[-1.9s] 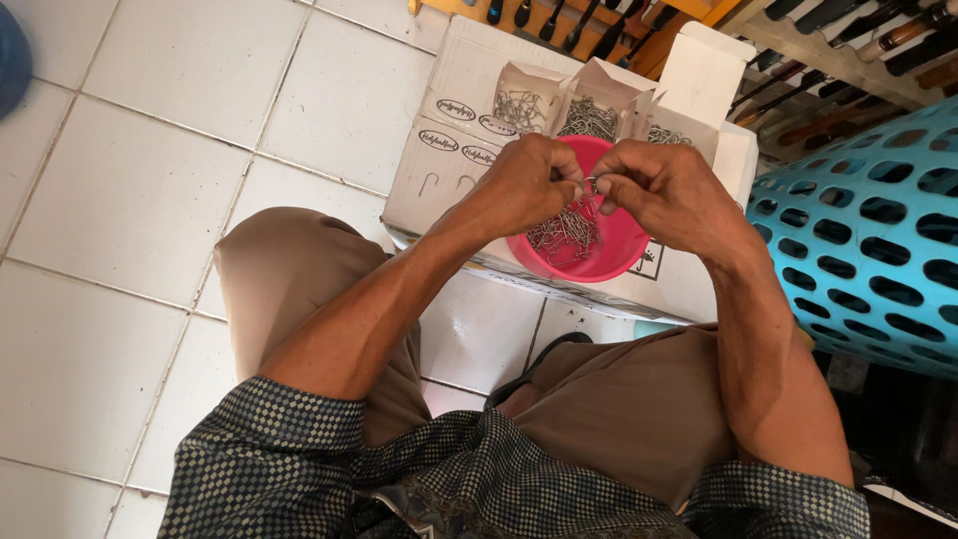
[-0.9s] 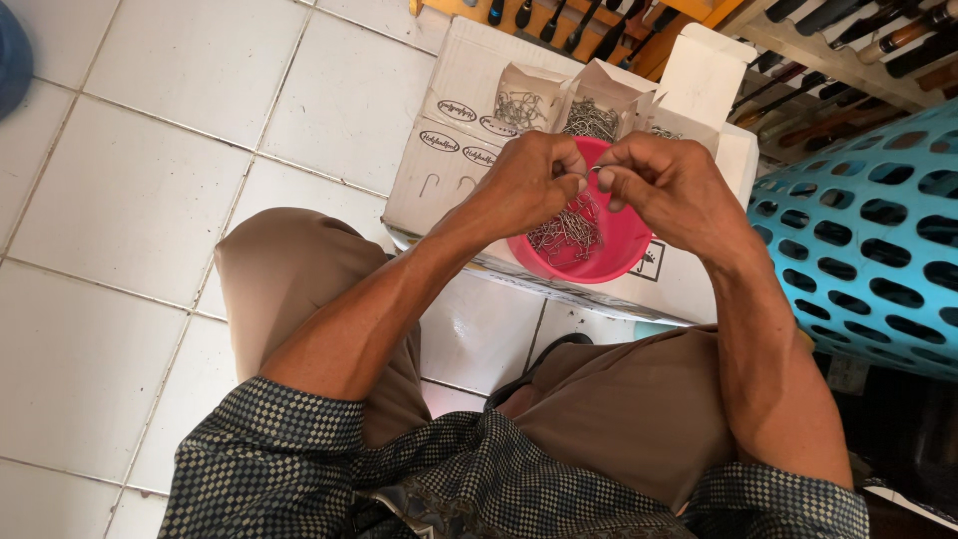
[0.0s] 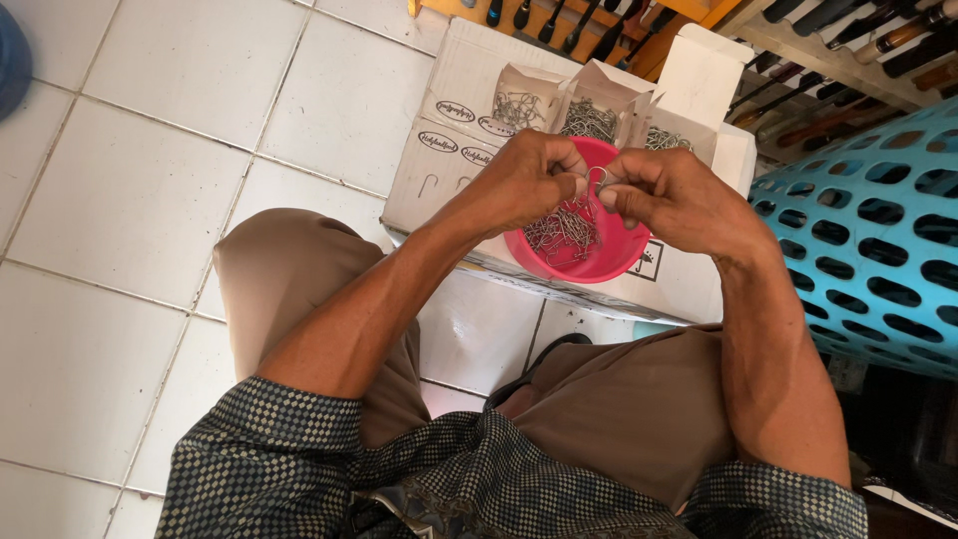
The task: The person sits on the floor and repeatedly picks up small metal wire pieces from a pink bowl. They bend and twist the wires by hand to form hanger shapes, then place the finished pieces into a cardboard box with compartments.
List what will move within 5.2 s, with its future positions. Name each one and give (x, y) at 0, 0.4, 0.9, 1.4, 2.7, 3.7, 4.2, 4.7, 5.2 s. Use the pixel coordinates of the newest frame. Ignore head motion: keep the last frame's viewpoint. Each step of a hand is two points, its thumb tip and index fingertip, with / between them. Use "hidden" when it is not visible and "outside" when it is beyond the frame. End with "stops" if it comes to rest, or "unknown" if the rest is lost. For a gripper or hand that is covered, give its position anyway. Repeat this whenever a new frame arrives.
metal wire hook (sizing sample): hidden hidden hidden (559, 162) (554, 138) (551, 144) (555, 146) (558, 167) (561, 187)
metal wire hook: (594, 177) (591, 173) (570, 180) (562, 177) hidden hidden hidden hidden hidden
metal wire hook: hidden hidden hidden hidden hidden hidden (589, 204) (600, 193) (611, 184)
left hand: (578, 184)/(588, 183) (578, 183)/(585, 184) (572, 126)/(585, 161) (562, 156)/(572, 149) (544, 135)/(559, 121) (543, 136)/(559, 128) (547, 138)/(564, 131) (581, 166)/(594, 164) (581, 197)/(585, 198)
right hand: (608, 200)/(598, 198) (602, 182)/(598, 174) (589, 172)/(588, 178) (580, 169)/(577, 173) (642, 98)/(634, 85) (578, 222)/(577, 221) (609, 211)/(589, 201) (620, 202)/(604, 195) (629, 167)/(623, 156)

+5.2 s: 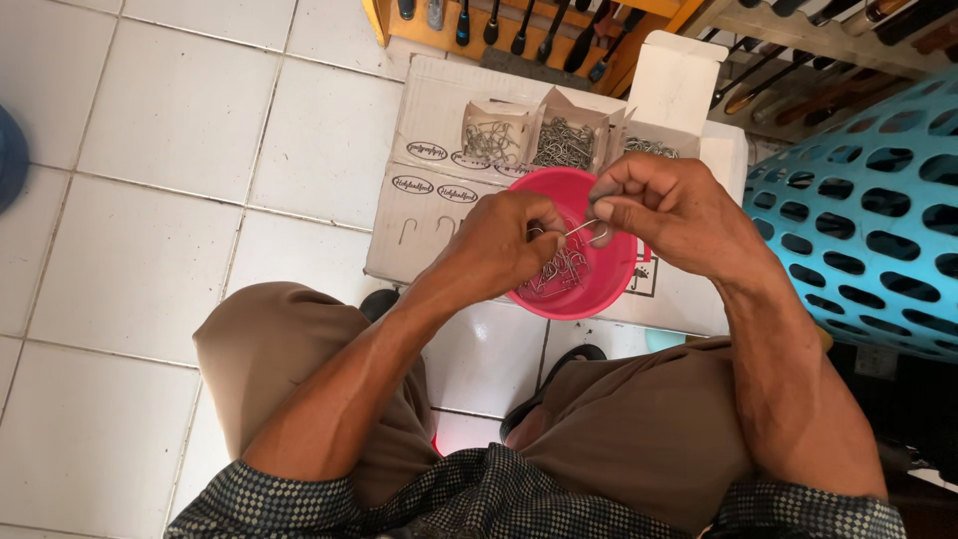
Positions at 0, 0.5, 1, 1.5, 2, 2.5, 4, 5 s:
metal wire hook (sizing sample): (534, 232) (548, 218) (561, 203) (575, 188) (564, 179) (560, 173) (540, 225) (523, 197)
metal wire hook: (584, 228) (576, 196) (576, 195) (568, 211) (568, 218) (569, 213) (584, 224) (667, 145)
left hand: (555, 241)/(561, 240) (544, 216)/(539, 219) (547, 216)/(540, 219) (556, 216)/(567, 217) (557, 208)/(563, 204) (551, 199)/(559, 194) (544, 173)/(568, 203) (521, 200)/(548, 173)
right hand: (598, 212)/(590, 200) (605, 209)/(601, 174) (585, 224)/(585, 187) (584, 243)/(567, 220) (580, 229)/(570, 237) (584, 223)/(590, 233) (591, 210)/(578, 205) (684, 140)/(678, 161)

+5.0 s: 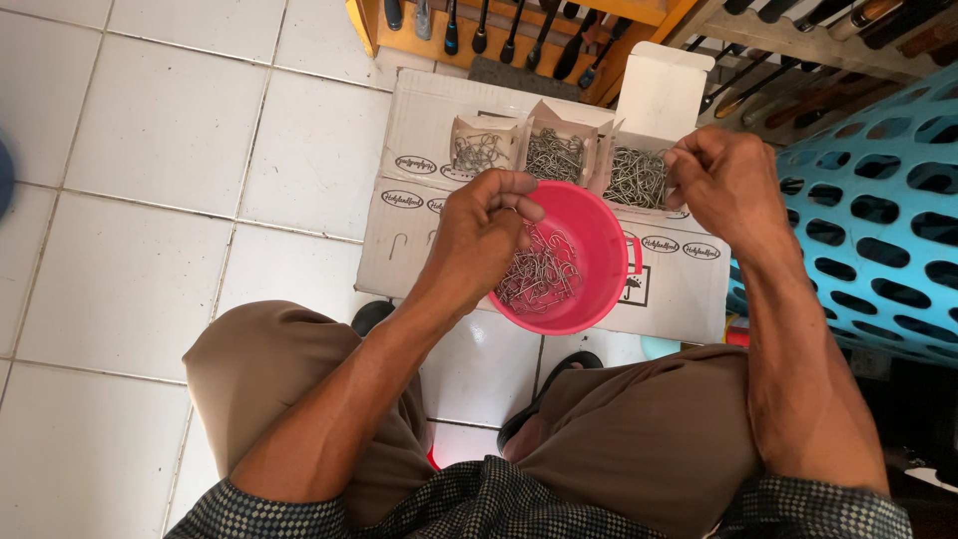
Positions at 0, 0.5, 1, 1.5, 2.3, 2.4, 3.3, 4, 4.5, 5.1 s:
metal wire hook (sizing sample): (511, 215) (501, 200) (498, 200) (498, 199) (513, 230) (516, 231) (524, 245) (536, 227) (505, 206) (504, 191)
metal wire hook: hidden hidden hidden hidden (561, 244) (563, 240) (539, 247) (549, 233) (607, 144) hidden
left hand: (510, 218)/(537, 191) (495, 211)/(525, 174) (493, 210)/(524, 176) (490, 210)/(523, 177) (535, 243)/(552, 234) (536, 243)/(553, 233) (526, 182)/(550, 204) (529, 226)/(541, 202) (501, 200)/(520, 188) (499, 197)/(517, 184)
right hand: (673, 154)/(667, 174) (572, 216)/(552, 213) (552, 251)/(558, 254) (535, 252)/(548, 254) (572, 241)/(556, 242) (571, 237)/(556, 232) (538, 243)/(532, 233) (556, 224)/(549, 212) (604, 161)/(605, 155) (595, 175)/(585, 163)

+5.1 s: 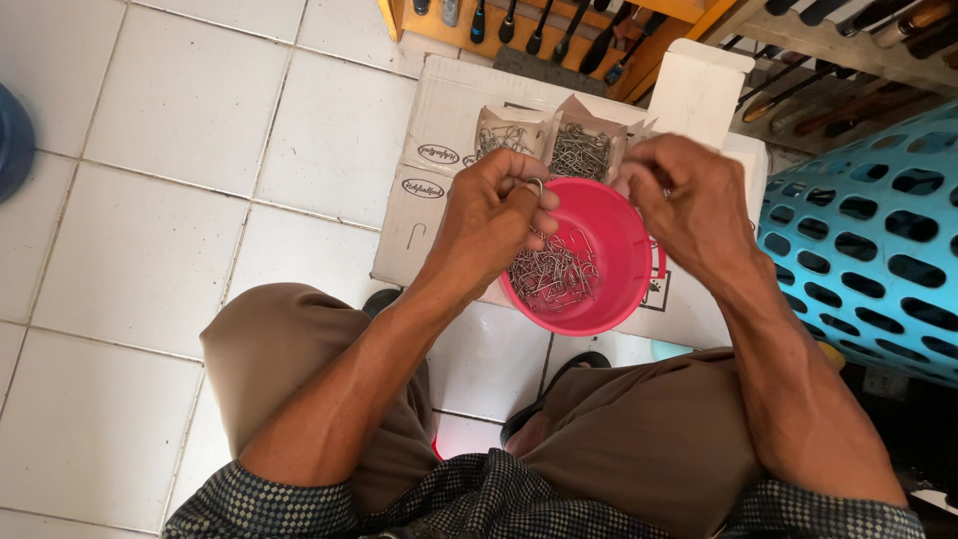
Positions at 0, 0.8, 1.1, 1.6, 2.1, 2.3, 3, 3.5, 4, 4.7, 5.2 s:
metal wire hook (sizing sample): (534, 186) (535, 190) (535, 190) (536, 187) (555, 208) (558, 216) (551, 190) (550, 186) (548, 186) (538, 191) (535, 190)
metal wire hook: hidden hidden hidden hidden (577, 217) (570, 213) (638, 158) hidden hidden hidden hidden
left hand: (529, 191)/(549, 180) (530, 199)/(548, 186) (532, 199)/(550, 187) (527, 190)/(547, 180) (541, 213)/(570, 196) (548, 218)/(574, 201) (536, 206)/(562, 190) (535, 201)/(560, 189) (534, 199)/(558, 190) (521, 203)/(548, 192) (517, 202)/(543, 191)
right hand: (627, 174)/(618, 161) (558, 244)/(565, 247) (551, 245)/(560, 245) (572, 253)/(562, 221) (590, 212)/(588, 195) (577, 208)/(574, 192) (630, 164)/(632, 140) (628, 156)/(620, 149) (634, 147)/(627, 140) (555, 296)/(553, 251) (560, 260)/(565, 257)

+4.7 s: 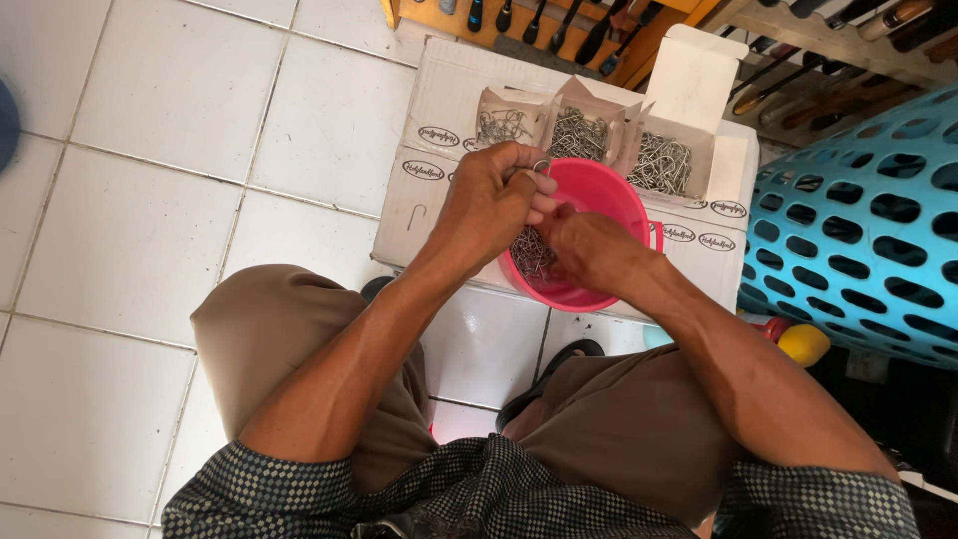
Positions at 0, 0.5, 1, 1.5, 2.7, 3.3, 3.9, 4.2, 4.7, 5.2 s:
metal wire hook (sizing sample): (540, 166) (538, 165) (537, 165) (540, 175) (540, 201) (546, 198) (563, 219) (565, 218) (561, 203) (554, 198)
metal wire hook: hidden hidden hidden (560, 228) hidden (599, 212) (575, 224) (571, 223) (720, 150) hidden
left hand: (524, 177)/(550, 168) (520, 176)/(546, 166) (520, 176)/(545, 169) (527, 184)/(548, 175) (547, 210)/(561, 197) (539, 194)/(557, 188) (552, 212)/(578, 200) (552, 212)/(578, 201) (545, 190)/(569, 188) (541, 187)/(559, 180)
right hand: (553, 277)/(551, 233) (559, 240)/(564, 237) (575, 257)/(572, 242) (581, 232)/(572, 231) (613, 213)/(595, 210) (611, 210)/(600, 207) (590, 221)/(581, 210) (586, 221)/(579, 210) (753, 149)/(736, 152) (713, 157)/(704, 149)

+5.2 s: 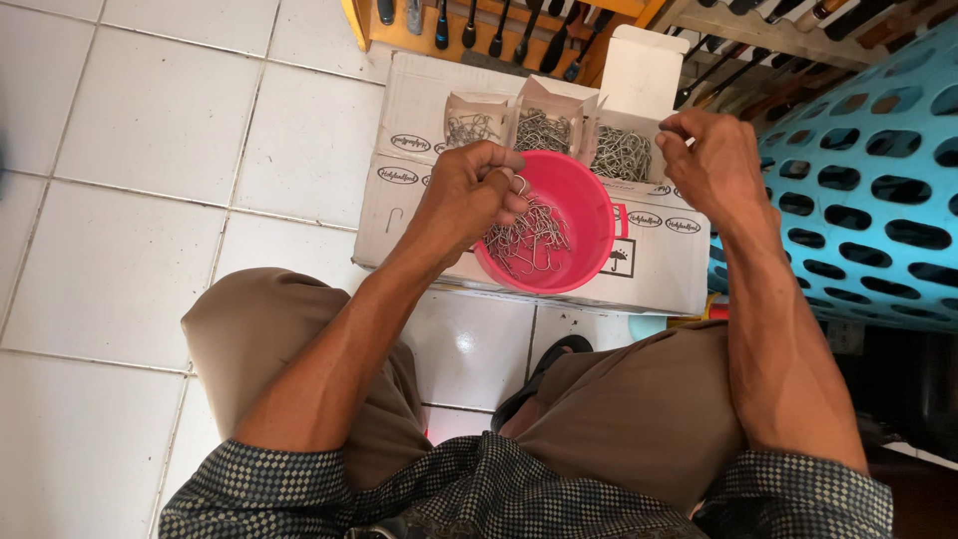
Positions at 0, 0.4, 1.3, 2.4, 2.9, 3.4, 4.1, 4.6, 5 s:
metal wire hook: hidden hidden hidden (531, 180) (543, 200) (535, 202) (644, 146) hidden hidden
left hand: (505, 174)/(523, 167) (501, 170)/(522, 162) (498, 170)/(519, 162) (512, 176)/(522, 162) (512, 175)/(532, 170) (517, 192)/(532, 175) (516, 179)/(533, 171) (538, 189)/(570, 176) (774, 443)/(830, 423)
right hand: (665, 137)/(657, 131) (546, 234)/(534, 232) (544, 228)/(542, 227) (548, 193)/(543, 195) (551, 194)/(552, 189) (540, 189)/(544, 189) (649, 132)/(650, 137) (578, 163)/(567, 159) (527, 231)/(523, 218)

